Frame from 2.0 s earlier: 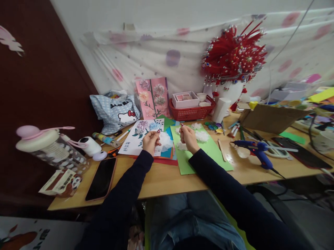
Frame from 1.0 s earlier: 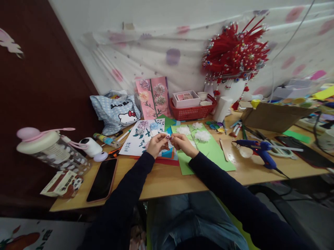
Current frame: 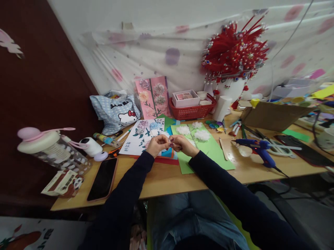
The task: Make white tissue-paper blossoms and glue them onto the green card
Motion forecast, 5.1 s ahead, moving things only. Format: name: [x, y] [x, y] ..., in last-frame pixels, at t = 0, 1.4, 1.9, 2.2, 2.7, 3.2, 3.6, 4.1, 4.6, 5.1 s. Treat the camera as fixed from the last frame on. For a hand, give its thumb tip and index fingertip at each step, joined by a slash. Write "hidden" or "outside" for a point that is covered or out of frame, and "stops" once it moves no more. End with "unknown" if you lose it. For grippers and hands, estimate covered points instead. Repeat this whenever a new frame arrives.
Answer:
left hand: [173, 146]/[167, 143] [167, 135]/[167, 136] [167, 135]/[164, 137] [165, 134]/[164, 136] [162, 133]/[159, 135] [164, 136]/[163, 137] [162, 135]/[161, 136] [160, 135]/[160, 136] [163, 135]/[161, 137] [166, 136]/[163, 136]
right hand: [173, 143]/[173, 144] [173, 140]/[172, 139] [170, 137]/[170, 141] [172, 140]/[169, 141] [174, 139]/[171, 141] [168, 139]/[170, 142] [170, 138]/[170, 142] [171, 135]/[173, 138] stops

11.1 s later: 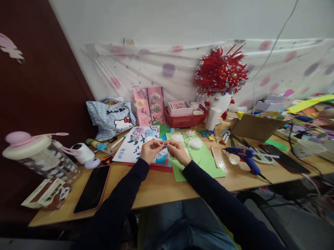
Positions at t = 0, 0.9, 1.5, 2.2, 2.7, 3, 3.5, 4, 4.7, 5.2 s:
left hand: [166, 147]/[161, 147] [162, 143]/[163, 142] [162, 144]/[164, 143] [162, 144]/[163, 142] [162, 144]/[163, 142] [165, 146]/[164, 143] [157, 139]/[156, 140] [158, 141]/[158, 142] [161, 144]/[162, 143] [159, 143]/[160, 141]

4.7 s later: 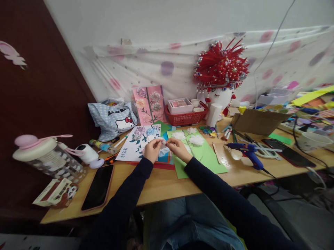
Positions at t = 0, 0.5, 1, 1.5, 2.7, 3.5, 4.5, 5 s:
left hand: [162, 142]/[164, 141] [160, 141]/[161, 140] [162, 141]/[162, 142] [154, 137]/[154, 138] [166, 145]/[165, 146] [162, 140]/[159, 142] [158, 138]/[152, 137] [162, 141]/[156, 137]
right hand: [167, 145]/[166, 146] [169, 145]/[167, 146] [168, 146]/[167, 147] [168, 146]/[167, 147] [175, 132]/[167, 136] [169, 138]/[172, 141] [176, 139]/[177, 138] [172, 138]/[172, 141]

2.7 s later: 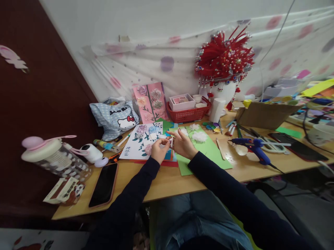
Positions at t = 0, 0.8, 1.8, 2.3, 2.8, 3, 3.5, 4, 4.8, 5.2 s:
white tissue-paper blossom: [171, 142] [166, 145] [164, 144] [166, 144] [168, 144] stops
left hand: [168, 143]/[168, 144] [164, 137]/[161, 140] [160, 136]/[154, 135] [164, 139]/[158, 135] [169, 141]/[165, 138] [169, 142]/[165, 138] [164, 137]/[167, 138] [167, 145]/[168, 138] stops
right hand: [176, 129]/[169, 133] [171, 136]/[174, 139] [178, 136]/[180, 135] [174, 135]/[175, 139] [170, 139]/[174, 146] [170, 139]/[172, 146] [170, 142]/[172, 145] [171, 142]/[173, 146] [173, 144]/[172, 145] [173, 144]/[172, 145]

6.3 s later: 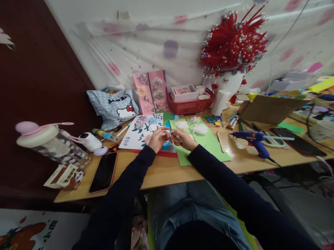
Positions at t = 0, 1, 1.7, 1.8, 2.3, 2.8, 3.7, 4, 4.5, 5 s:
left hand: [166, 134]/[168, 130] [169, 132]/[167, 131] [168, 130]/[167, 130] [169, 130]/[167, 131] [161, 126]/[158, 130] unknown
right hand: [173, 136]/[172, 136] [172, 133]/[173, 136] [172, 133]/[171, 135] [172, 133]/[171, 135] [173, 132]/[172, 134] [175, 131]/[174, 131] [173, 132]/[171, 133] stops

